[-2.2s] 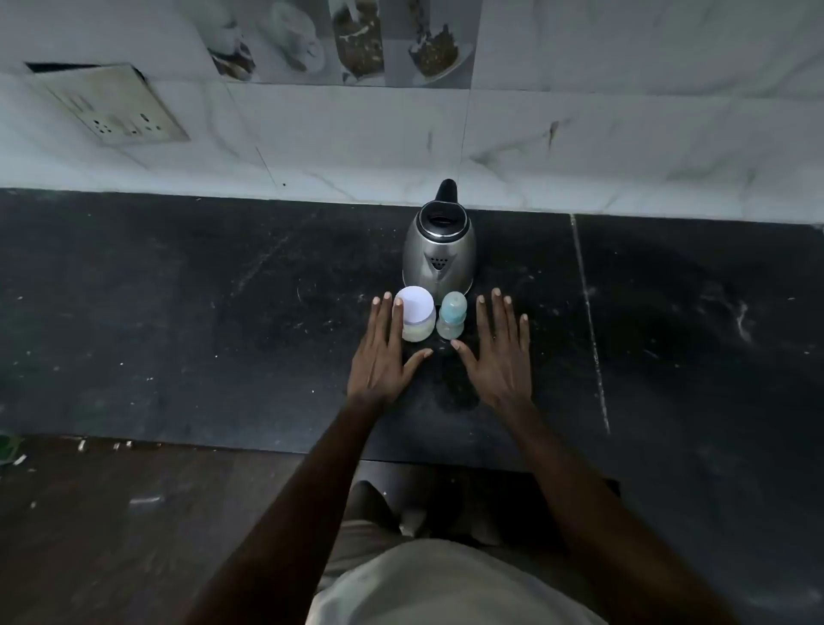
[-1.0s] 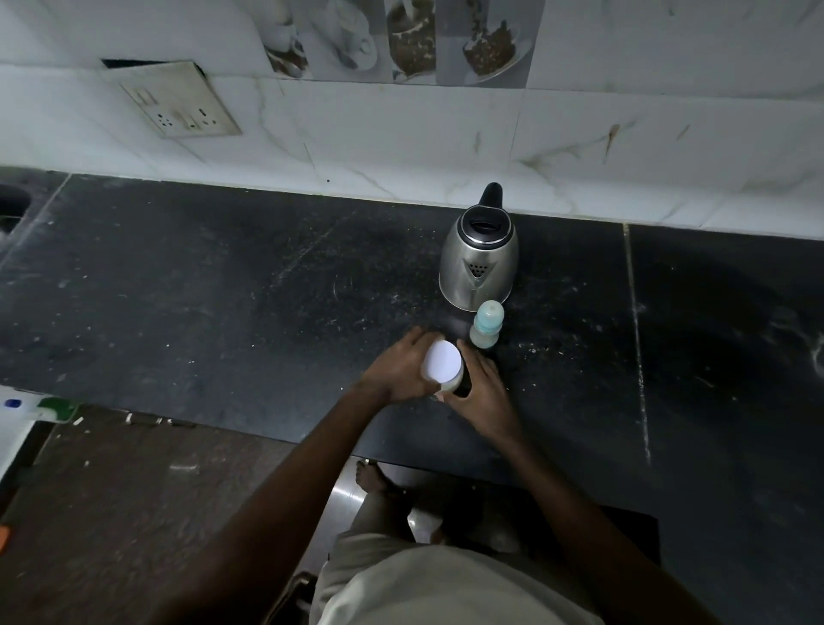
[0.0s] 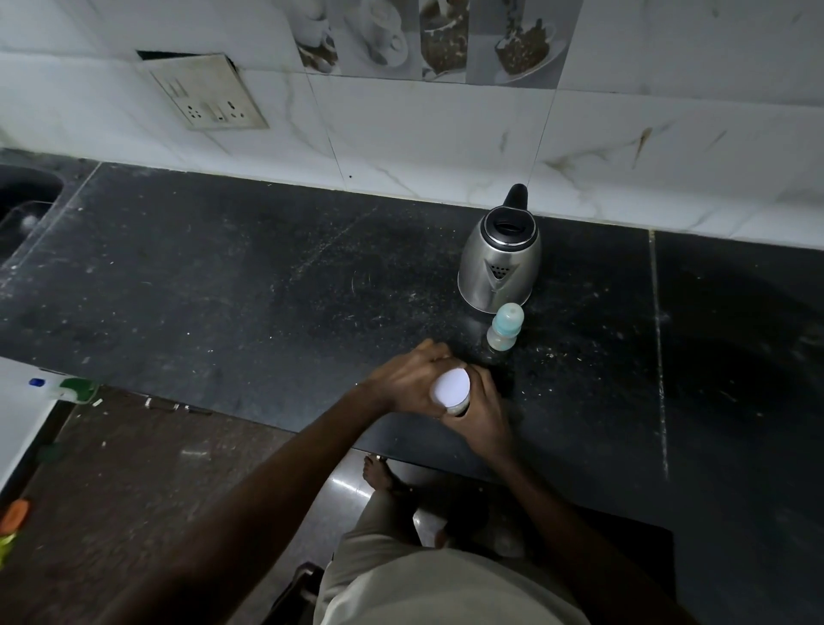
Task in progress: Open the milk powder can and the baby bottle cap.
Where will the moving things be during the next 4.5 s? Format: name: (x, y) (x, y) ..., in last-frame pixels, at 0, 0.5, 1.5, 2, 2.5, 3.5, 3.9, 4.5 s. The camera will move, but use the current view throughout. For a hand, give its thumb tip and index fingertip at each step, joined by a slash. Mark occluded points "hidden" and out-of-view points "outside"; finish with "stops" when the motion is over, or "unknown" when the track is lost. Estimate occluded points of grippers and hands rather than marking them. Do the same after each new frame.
clear milk powder jar: (458, 405) (462, 400) hidden hidden hidden (443, 386) stops
round lavender lid: (451, 388) (454, 382) (458, 383) (461, 382) (461, 383) (401, 383) (399, 383) (409, 385)
left hand: (448, 410)/(458, 365) (469, 409)/(454, 355) (466, 413)/(467, 349) (457, 399)/(446, 364) (462, 405)/(452, 353) (409, 407)/(387, 385) (403, 406)/(388, 375) (417, 389)/(425, 347)
right hand: (435, 417)/(460, 369) (438, 399)/(462, 368) (443, 393)/(461, 365) (433, 405)/(458, 367) (432, 404)/(462, 369) (425, 418)/(461, 369) (423, 423)/(475, 359) (490, 343)/(533, 306)

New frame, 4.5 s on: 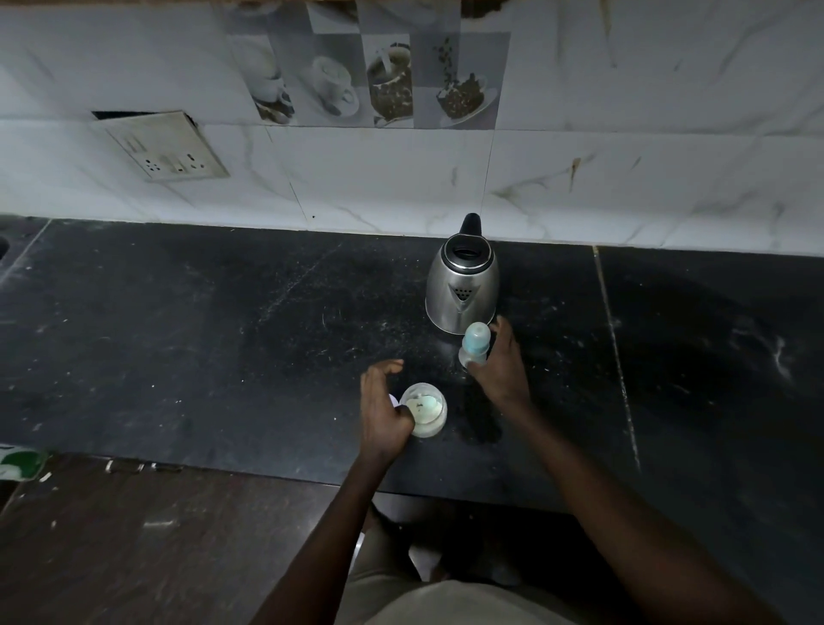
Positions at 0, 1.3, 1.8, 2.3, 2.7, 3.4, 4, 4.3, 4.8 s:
small clear baby bottle: (471, 356) (487, 425) (484, 424) stops
clear dome bottle cap: (478, 334) (492, 405) (494, 409) (499, 409) (559, 384) (524, 420) hidden hidden hidden
blue bottle ring with nipple: (475, 344) (490, 415) (489, 416) (492, 418) (492, 410) stops
left hand: (396, 414)/(400, 372) (495, 436)/(482, 389) (501, 422)/(495, 401) stops
right hand: (462, 362)/(498, 323) (489, 428)/(514, 389) (495, 433)/(489, 394) (512, 413)/(482, 391) (550, 401)/(565, 374) (527, 438)/(528, 401) (480, 435)/(495, 410) (501, 429)/(486, 400) (490, 426)/(487, 400)

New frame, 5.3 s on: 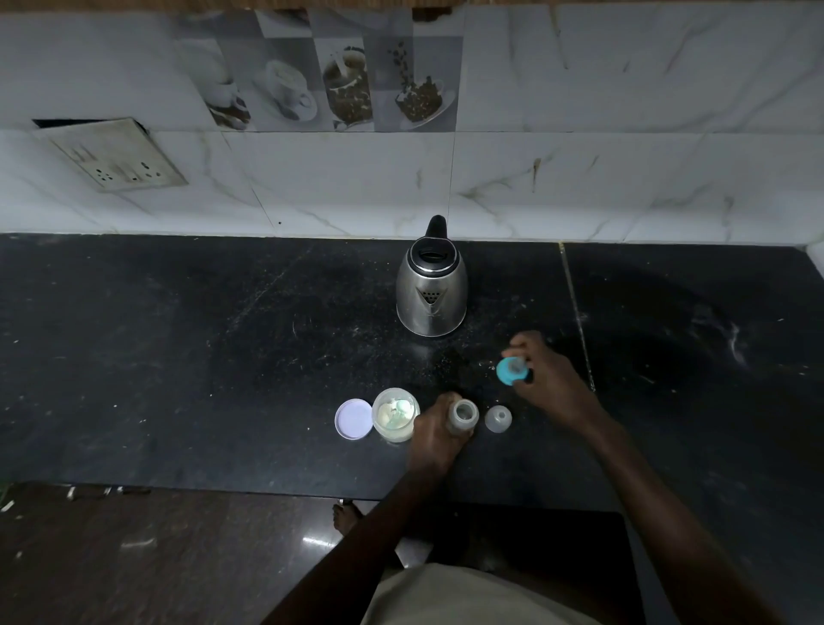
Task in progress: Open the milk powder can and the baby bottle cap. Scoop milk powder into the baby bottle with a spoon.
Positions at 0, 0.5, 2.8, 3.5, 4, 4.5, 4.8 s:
blue bottle ring with nipple: (512, 370) (530, 419) (520, 422) stops
left hand: (475, 422)/(464, 408) (472, 423)/(466, 407) (390, 440)/(394, 390) (392, 440)/(393, 394) (394, 441)/(394, 393) (403, 444)/(400, 395) (405, 443)/(405, 395)
right hand: (516, 388)/(513, 347) (528, 435)/(533, 397) (389, 409)/(390, 400) (394, 410)/(396, 419) (403, 406)/(399, 404) (420, 440)/(415, 430) (423, 461)/(419, 444)

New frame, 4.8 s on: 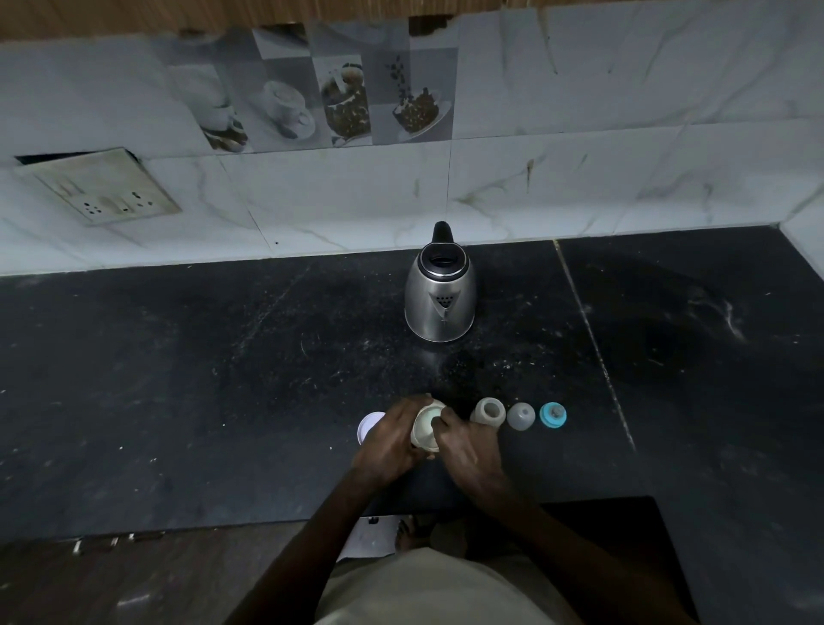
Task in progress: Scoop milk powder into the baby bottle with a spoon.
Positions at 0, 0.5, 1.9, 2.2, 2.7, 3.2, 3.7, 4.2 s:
clear milk powder jar: (429, 428) (434, 423) (421, 413) stops
small pale green scoop: (434, 424) (438, 432) (498, 405) (509, 411) (504, 414) (494, 414) stops
left hand: (437, 449)/(431, 401) (436, 456)/(429, 402) (443, 430)/(409, 370) (485, 439)/(479, 369) (494, 427)/(478, 362) (490, 425)/(476, 371) (494, 434)/(478, 379) (490, 434)/(478, 380)
right hand: (456, 466)/(450, 449) (449, 428)/(446, 432) (517, 421)/(525, 433) (536, 420)/(534, 422) (520, 424)/(516, 433) (504, 439)/(503, 435) (506, 442)/(507, 436) (507, 410)/(506, 414)

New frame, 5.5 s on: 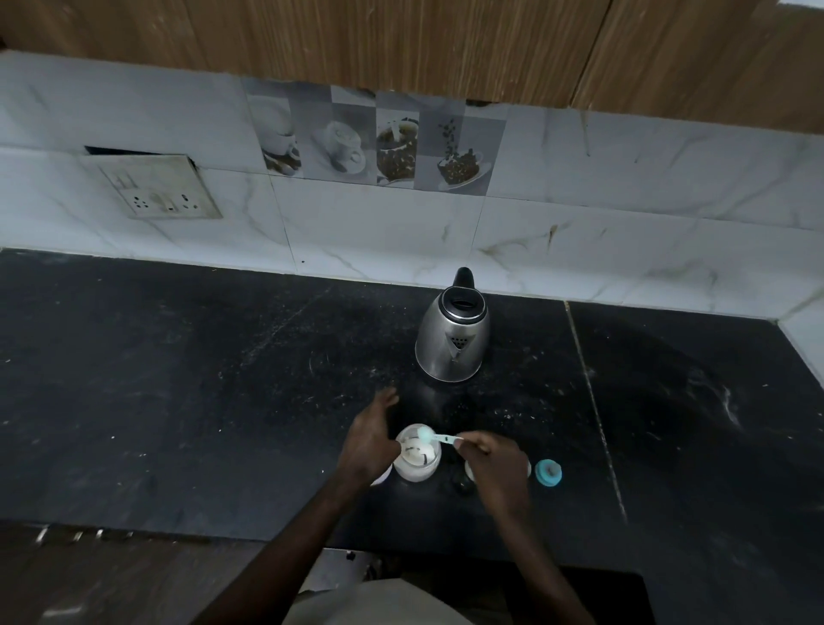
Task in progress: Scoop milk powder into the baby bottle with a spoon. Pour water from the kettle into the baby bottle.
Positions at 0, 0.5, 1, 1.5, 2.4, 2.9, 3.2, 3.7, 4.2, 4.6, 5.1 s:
small pale green scoop: (436, 437) (416, 444) (422, 445) (422, 451) (417, 455) (417, 455) (417, 455) (417, 455) (417, 455) (417, 455) hidden
steel electric kettle: (453, 332) (453, 332) (453, 332) (453, 332) (453, 332) (457, 332) (459, 333) (460, 330) (475, 339) (502, 350) (503, 371)
left hand: (386, 451)/(389, 396) (415, 474)/(401, 418) (430, 472)/(411, 426) (422, 478)/(410, 421) (452, 303)/(432, 315) (472, 304)/(455, 302) (470, 302)/(454, 306) (465, 307)/(460, 302) (491, 332)/(457, 316) (517, 358)/(481, 329) (518, 400)/(487, 349)
right hand: (458, 442)/(453, 439) (438, 445)/(434, 451) (437, 446)/(435, 451) (430, 446)/(433, 463) (492, 357)/(483, 357) (466, 268)/(472, 294) (455, 285)/(458, 296) (447, 281)/(451, 295) (459, 298)/(464, 310) (491, 312)/(493, 313) (493, 351)/(506, 345)

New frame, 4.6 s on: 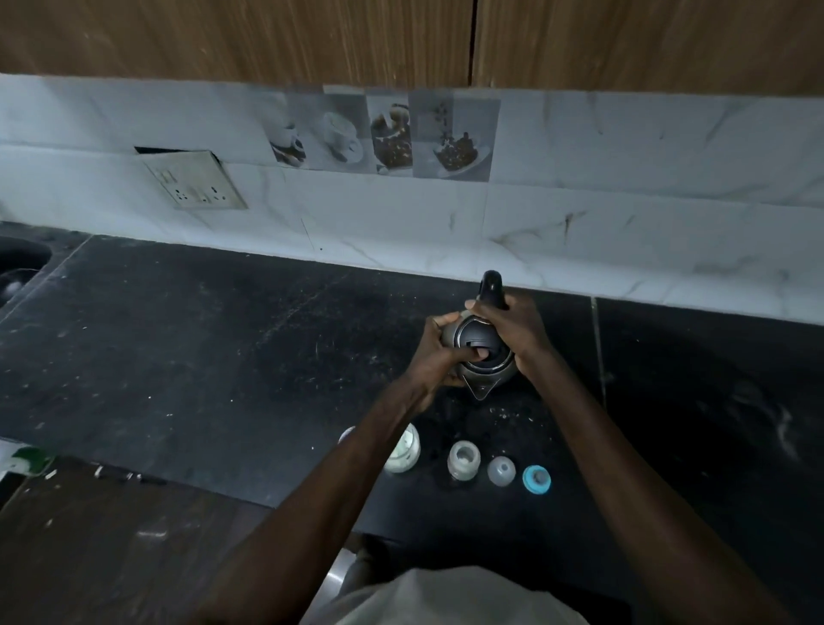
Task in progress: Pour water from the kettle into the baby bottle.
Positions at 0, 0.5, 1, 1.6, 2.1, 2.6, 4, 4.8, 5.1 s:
steel electric kettle: (480, 347) (477, 370) (466, 370) (471, 374) (471, 374) (473, 371) stops
left hand: (487, 356)/(460, 323) (484, 400)/(463, 344) (470, 423)/(454, 354) (473, 432)/(453, 360) (471, 433)/(450, 361) (472, 432)/(455, 360) stops
right hand: (467, 306)/(475, 307) (465, 347)/(483, 342) (455, 363)/(472, 356) (456, 372)/(473, 361) stops

